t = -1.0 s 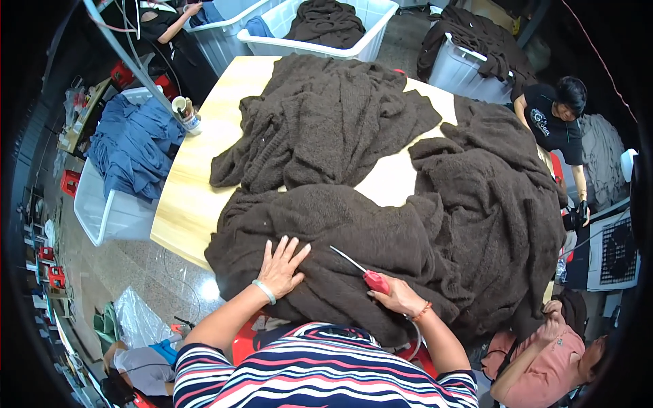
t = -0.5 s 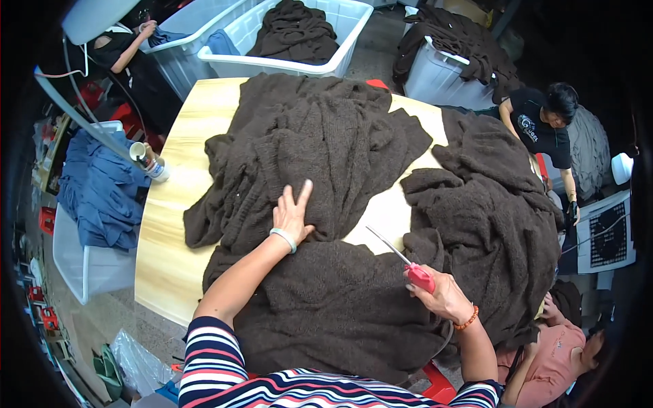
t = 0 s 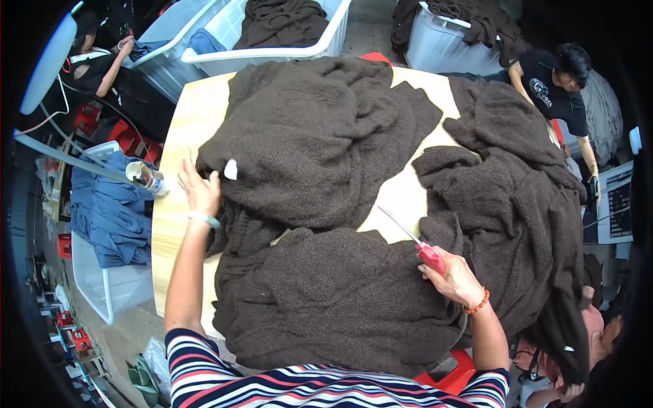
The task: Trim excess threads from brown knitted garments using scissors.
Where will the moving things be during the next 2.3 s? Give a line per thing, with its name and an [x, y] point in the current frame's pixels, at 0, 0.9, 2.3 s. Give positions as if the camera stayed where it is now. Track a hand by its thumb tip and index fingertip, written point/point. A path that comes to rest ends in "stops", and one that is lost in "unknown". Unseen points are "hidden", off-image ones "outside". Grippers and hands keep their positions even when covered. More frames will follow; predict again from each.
red-handled thread trimmer: [428, 255] [447, 255] [417, 229]
brown knitted garment: [296, 153] [327, 163] [359, 172]
left hand: [215, 172]/[190, 147] [335, 258]/[343, 246] [347, 229]/[324, 212]
right hand: [424, 267]/[426, 258] [442, 264]/[444, 254] [412, 243]/[428, 238]

